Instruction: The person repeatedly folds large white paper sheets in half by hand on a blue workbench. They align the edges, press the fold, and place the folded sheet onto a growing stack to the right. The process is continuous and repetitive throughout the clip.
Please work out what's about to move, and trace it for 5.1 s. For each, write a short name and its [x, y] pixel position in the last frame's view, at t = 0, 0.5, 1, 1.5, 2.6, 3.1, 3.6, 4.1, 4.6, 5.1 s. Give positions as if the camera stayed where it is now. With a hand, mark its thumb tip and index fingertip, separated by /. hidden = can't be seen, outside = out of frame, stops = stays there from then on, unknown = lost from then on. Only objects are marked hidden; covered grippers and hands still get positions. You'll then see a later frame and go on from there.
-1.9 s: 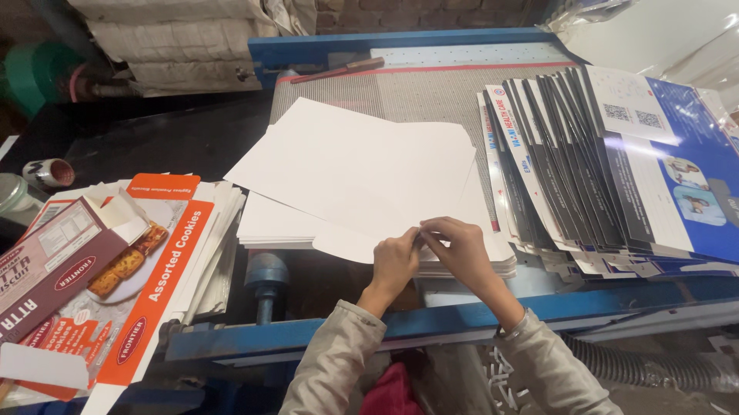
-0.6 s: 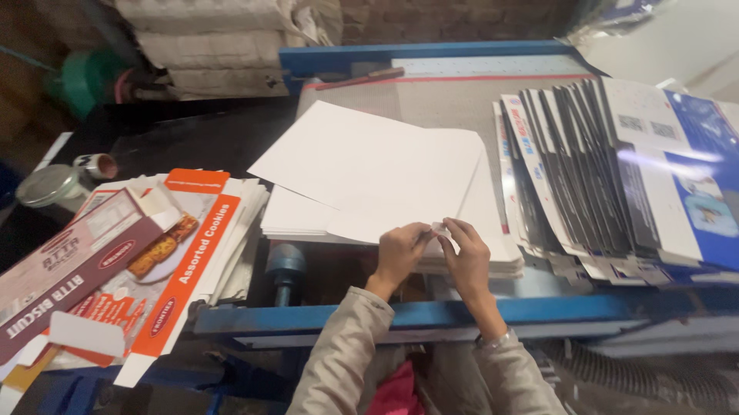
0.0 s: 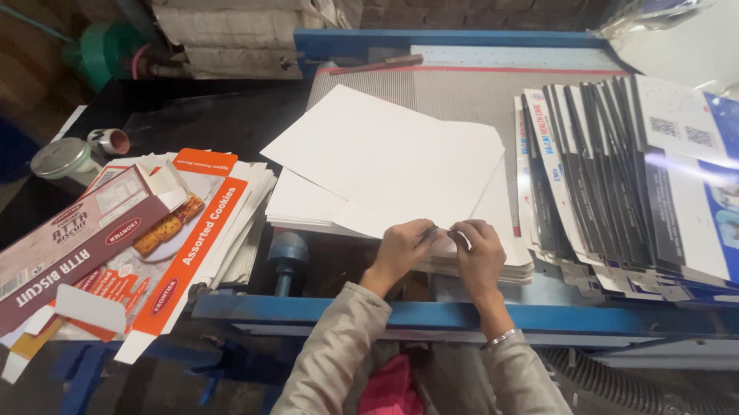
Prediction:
white folder sheet with blue printed cover: [387, 164] [372, 168] [368, 168] [369, 163] [370, 168] [372, 161] stops
left hand: [441, 234]/[434, 230] [379, 202]/[366, 193] [396, 203]/[391, 183] [395, 199]/[390, 181] [447, 204]/[445, 193] [451, 208]/[451, 184] [458, 231]/[446, 198] [459, 233]/[446, 196] [444, 216]/[452, 200] [453, 209]/[455, 198]
right hand: [453, 233]/[456, 227] [480, 224]/[485, 221] [479, 219]/[486, 214] [476, 215]/[481, 217] [440, 177]/[460, 152] [460, 213]/[462, 199] [478, 216]/[478, 199] [468, 210]/[475, 192] [450, 197]/[449, 175] [446, 185]/[456, 161]

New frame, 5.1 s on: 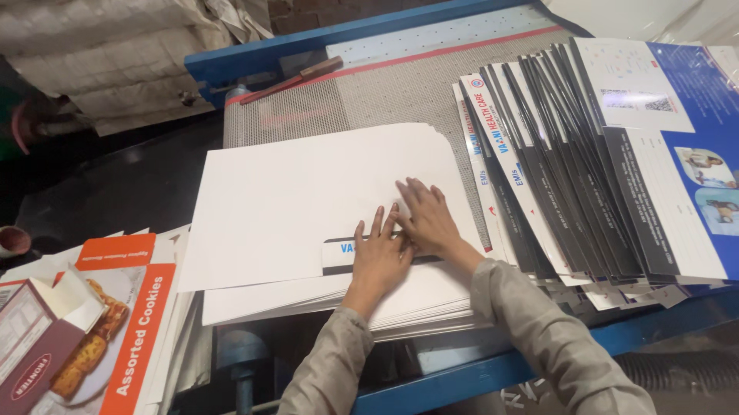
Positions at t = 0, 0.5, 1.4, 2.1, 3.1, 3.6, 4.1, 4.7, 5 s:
white folder sheet with blue printed cover: [312, 210] [320, 194] [317, 229] [311, 235] [343, 230] [344, 228] [377, 130] [734, 143] outside
left hand: [412, 246]/[411, 229] [360, 226]/[355, 203] [316, 256]/[309, 231] [425, 316]/[405, 290] [418, 326]/[402, 330] [413, 311]/[390, 326] [376, 330]/[328, 286] [413, 298]/[386, 257] [409, 296]/[386, 259]
right hand: [398, 215]/[403, 184] [422, 211]/[412, 184] [423, 346]/[421, 294] [426, 307]/[419, 296] [420, 315]/[424, 319] [415, 329]/[417, 323] [562, 194]/[561, 193] outside outside

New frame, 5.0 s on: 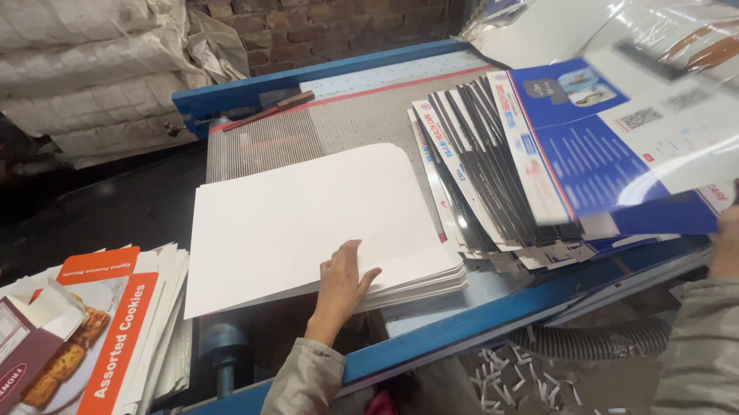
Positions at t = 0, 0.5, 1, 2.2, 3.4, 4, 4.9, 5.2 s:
white folder sheet with blue printed cover: [624, 133] [614, 127] [597, 116] [605, 141] [583, 143] [570, 141] [554, 136] [554, 136]
stack of blue, black and white printed folders: [543, 184] [543, 184] [543, 184] [543, 184] [563, 156] [554, 163] [535, 163] [535, 163]
left hand: [378, 270]/[357, 242] [402, 225]/[304, 163] [485, 137]/[474, 141] [390, 242]/[392, 244] [566, 210]/[517, 175] [489, 250]/[453, 196] [421, 255]/[416, 257] [412, 266]/[415, 256]
right hand: [727, 179]/[720, 174] [728, 171]/outside [639, 211]/[666, 146] [604, 236]/[580, 203] [637, 166]/[661, 170] [569, 168]/[588, 147] [428, 245]/[429, 245] [429, 249]/[426, 248]

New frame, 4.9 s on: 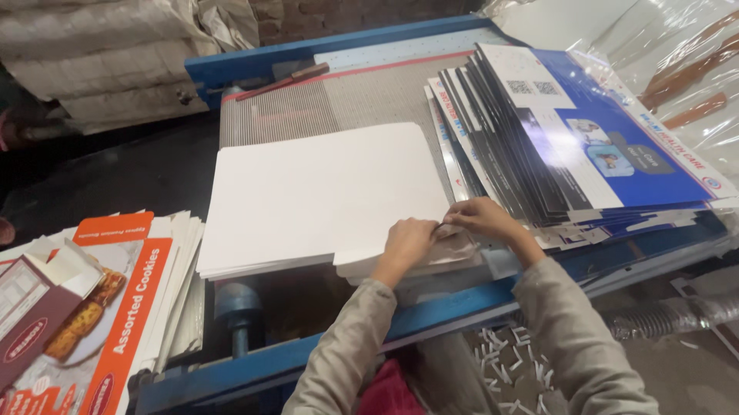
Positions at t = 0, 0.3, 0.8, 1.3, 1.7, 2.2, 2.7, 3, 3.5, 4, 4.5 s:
white folder sheet with blue printed cover: [329, 198] [326, 193] [321, 189] [315, 188] [319, 187] [317, 188] [317, 188] [316, 188] [313, 186] [312, 186] [322, 184]
left hand: [440, 230]/[435, 232] [432, 239]/[435, 230] [429, 237]/[432, 226] [433, 234]/[427, 229] [436, 236]/[428, 232] [431, 235]/[428, 230] [433, 233]/[426, 232] [429, 230]/[425, 227] [435, 232]/[425, 230] [436, 223]/[422, 222] [368, 207]/[348, 207]
right hand: [448, 220]/[449, 221] [450, 224]/[447, 223] [447, 227]/[445, 217] [436, 224]/[436, 217] [442, 227]/[441, 219] [435, 226]/[436, 220] [438, 225]/[438, 214] [433, 224]/[433, 218] [565, 273]/[573, 267] [435, 238]/[438, 227] [442, 221]/[446, 219]

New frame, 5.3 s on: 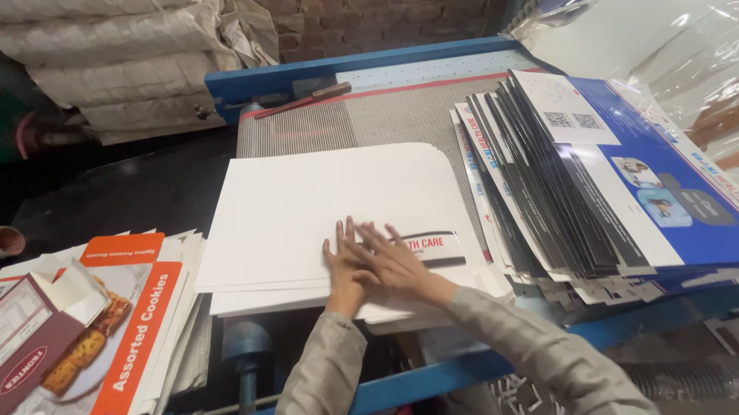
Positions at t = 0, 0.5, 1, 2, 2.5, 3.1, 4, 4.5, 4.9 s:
white folder sheet with blue printed cover: [331, 219] [330, 216] [329, 212] [324, 221] [353, 215] [329, 225] [422, 245] [702, 81] [698, 150]
left hand: [387, 268]/[372, 233] [412, 249]/[398, 222] [345, 235]/[332, 215] [402, 276]/[387, 259] [405, 272]/[395, 278] [401, 277]/[392, 283] [298, 269]/[299, 257] [502, 106]/[508, 125] [556, 260]/[525, 212]
right hand: [354, 278]/[345, 239] [416, 225]/[411, 194] [428, 234]/[425, 220] [403, 283]/[399, 272] [404, 282]/[406, 275] [400, 286]/[404, 282] [631, 181]/[655, 154] [633, 295]/[670, 289] [689, 242]/[671, 219]

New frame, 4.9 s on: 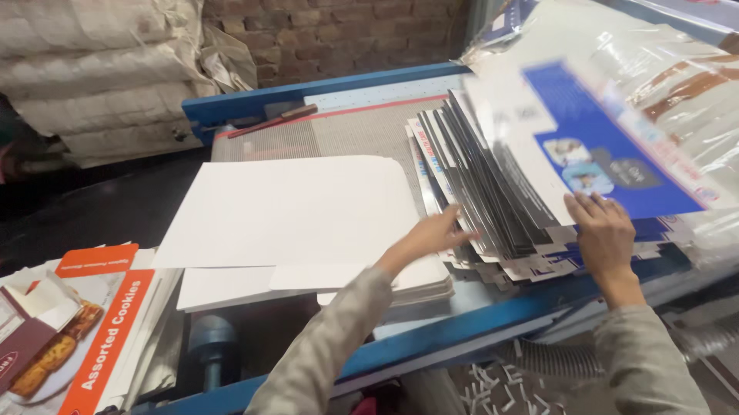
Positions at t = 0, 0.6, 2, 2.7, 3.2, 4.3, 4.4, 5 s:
white folder sheet with blue printed cover: [572, 136] [541, 153] stops
white folder sheet with blue printed cover: [283, 216] [268, 209] [262, 210] [251, 213] [237, 214] [274, 218] [272, 215] [280, 203]
left hand: [482, 235]/[461, 199] [388, 310]/[371, 261] [357, 260]/[360, 253] [356, 260]/[360, 251] [345, 245]/[344, 245] [323, 249]/[303, 226] [324, 244]/[321, 224] [330, 252]/[328, 226]
right hand: [583, 213]/[568, 195] [441, 267]/[434, 237] [366, 251]/[364, 244] [360, 252]/[366, 245] [458, 299]/[456, 285] [401, 239]/[407, 244] [400, 241]/[406, 244] [327, 243]/[330, 211]

